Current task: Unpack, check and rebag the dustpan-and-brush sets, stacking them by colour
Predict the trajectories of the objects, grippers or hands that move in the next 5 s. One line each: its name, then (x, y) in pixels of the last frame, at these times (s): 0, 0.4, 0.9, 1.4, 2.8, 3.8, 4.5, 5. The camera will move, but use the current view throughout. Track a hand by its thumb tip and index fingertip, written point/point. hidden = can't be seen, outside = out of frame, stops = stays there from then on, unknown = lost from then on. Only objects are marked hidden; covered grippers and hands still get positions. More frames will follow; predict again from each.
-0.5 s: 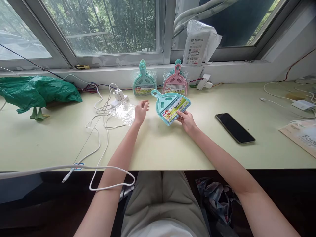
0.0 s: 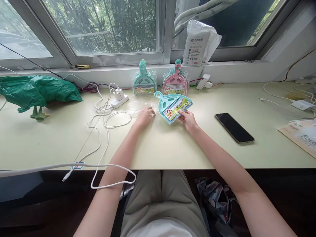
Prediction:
teal dustpan-and-brush set: (173, 107) (171, 110) (170, 112) (171, 111) (173, 102) (175, 101) (169, 105) (172, 103)
clear plastic bag: (143, 102) (140, 108) (141, 105) (155, 98) (167, 97) (171, 98) (167, 103) (171, 102)
left hand: (150, 116)/(156, 115) (148, 115)/(152, 111) (144, 114)/(149, 107) (154, 115)/(162, 106) (170, 111)/(170, 109) (174, 113)/(175, 112) (157, 102)/(164, 102) (157, 102)/(164, 101)

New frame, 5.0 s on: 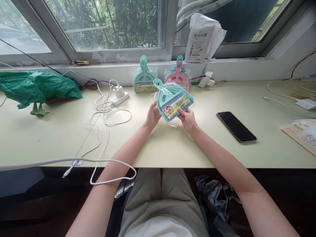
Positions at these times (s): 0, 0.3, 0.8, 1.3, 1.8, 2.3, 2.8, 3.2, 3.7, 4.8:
teal dustpan-and-brush set: (173, 101) (174, 100) (176, 100) (175, 100) (173, 99) (161, 98) (165, 103) (166, 104) (168, 104) (171, 103)
clear plastic bag: (172, 99) (173, 100) (175, 100) (173, 101) (172, 101) (160, 102) (164, 105) (165, 105) (167, 106) (171, 104)
left hand: (158, 100)/(165, 99) (168, 106)/(172, 105) (173, 110)/(174, 106) (168, 111)/(165, 106) (164, 110)/(162, 103) (152, 106)/(152, 101) (157, 110)/(159, 107) (161, 111)/(162, 108) (162, 116)/(164, 108) (164, 113)/(159, 101)
right hand: (177, 108)/(178, 106) (178, 107)/(180, 106) (180, 106)/(182, 106) (179, 108)/(180, 107) (183, 108)/(180, 107) (184, 107)/(181, 101) (181, 107)/(180, 109) (183, 105)/(180, 107) (184, 105)/(182, 107) (182, 108)/(183, 107)

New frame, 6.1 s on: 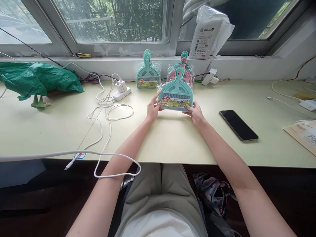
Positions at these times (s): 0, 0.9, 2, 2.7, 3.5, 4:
teal dustpan-and-brush set: (176, 93) (173, 96) (148, 81) (147, 78) stops
clear plastic bag: (176, 95) (173, 97) (148, 83) (147, 79) stops
pink dustpan: (183, 70) (183, 70) (183, 70) (183, 70) (183, 70) (174, 85)
pink brush with white bristles: (183, 70) (183, 70) (183, 70) (183, 70) (183, 70) (173, 85)
clear plastic bag: (185, 72) (185, 72) (185, 72) (185, 72) (185, 72) (175, 86)
colourful paper label: (180, 89) (180, 89) (180, 89) (180, 89) (180, 89) (175, 97)
left hand: (163, 101)/(161, 93) (165, 106)/(162, 101) (143, 103)/(139, 95) (144, 102)/(146, 98) (145, 102)/(148, 100) (146, 102)/(150, 101)
right hand: (185, 104)/(188, 104) (180, 107)/(184, 103) (158, 91)/(157, 90) (157, 86)/(159, 82) (186, 87)/(194, 84) (184, 95)/(186, 94)

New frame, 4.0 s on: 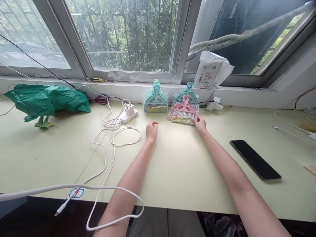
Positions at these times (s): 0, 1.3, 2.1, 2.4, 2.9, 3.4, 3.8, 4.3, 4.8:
pink dustpan: (184, 112) (179, 131) (191, 133) (192, 139) (196, 138) (195, 144) (199, 138) (196, 137) (185, 135)
pink brush with white bristles: (184, 113) (179, 132) (191, 135) (193, 140) (197, 139) (197, 146) (200, 139) (197, 138) (185, 135)
clear plastic bag: (184, 112) (178, 129) (187, 128) (185, 132) (180, 127) (170, 138) (137, 122) (144, 129) (144, 129)
colourful paper label: (182, 120) (185, 143) (203, 143) (208, 145) (216, 145) (219, 152) (222, 147) (219, 148) (223, 154)
left hand: (155, 126)/(159, 125) (168, 126)/(166, 122) (174, 130)/(175, 128) (174, 129)/(174, 133) (166, 122)/(167, 122) (163, 124)/(161, 125) (131, 121)/(127, 115) (163, 122)/(163, 118) (171, 129)/(172, 121)
right hand: (192, 119)/(193, 119) (181, 145)/(180, 146) (195, 131)/(196, 131) (196, 131)/(199, 129) (201, 129)/(202, 126) (197, 132)/(197, 128) (203, 128)/(205, 127) (200, 130)/(203, 129) (196, 131)/(194, 134)

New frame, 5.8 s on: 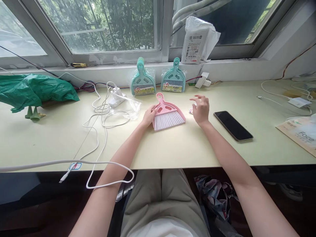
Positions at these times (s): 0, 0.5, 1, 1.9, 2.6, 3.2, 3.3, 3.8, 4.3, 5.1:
pink dustpan: (167, 115) (170, 119) (171, 120) (162, 112) (159, 120) (160, 120) (160, 120) (161, 121) (180, 127) (182, 129)
pink brush with white bristles: (166, 115) (171, 118) (174, 117) (214, 101) (188, 120) (188, 120) (187, 120) (193, 119) (181, 127) (182, 127)
left hand: (157, 108)/(160, 105) (166, 109)/(170, 106) (167, 108)/(172, 105) (152, 105)/(155, 105) (151, 110)/(152, 113) (149, 109)/(151, 112) (150, 109)/(152, 113) (153, 111)/(150, 115) (170, 118)/(167, 125) (164, 118)/(168, 118)
right hand: (192, 104)/(189, 100) (176, 110)/(175, 113) (177, 108)/(176, 111) (192, 99)/(184, 100) (190, 111)/(189, 114) (187, 108)/(190, 110) (183, 110)/(188, 113) (189, 114)/(192, 114) (177, 119)/(180, 118) (175, 121)/(177, 122)

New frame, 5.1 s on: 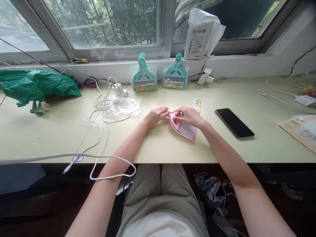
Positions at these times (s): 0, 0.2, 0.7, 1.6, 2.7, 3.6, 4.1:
pink dustpan: (182, 125) (183, 125) (184, 125) (185, 126) (182, 125) (164, 106) (162, 104)
pink brush with white bristles: (182, 124) (183, 123) (184, 123) (185, 125) (182, 124) (163, 106) (162, 104)
left hand: (165, 115)/(169, 114) (165, 115)/(169, 115) (165, 115)/(170, 114) (166, 117)/(171, 114) (164, 112)/(167, 112) (159, 106)/(158, 102) (160, 106)/(156, 101)
right hand: (175, 118)/(177, 119) (176, 118)/(177, 119) (177, 117)/(179, 119) (177, 119)/(179, 119) (175, 118)/(178, 119) (193, 104)/(195, 100) unknown

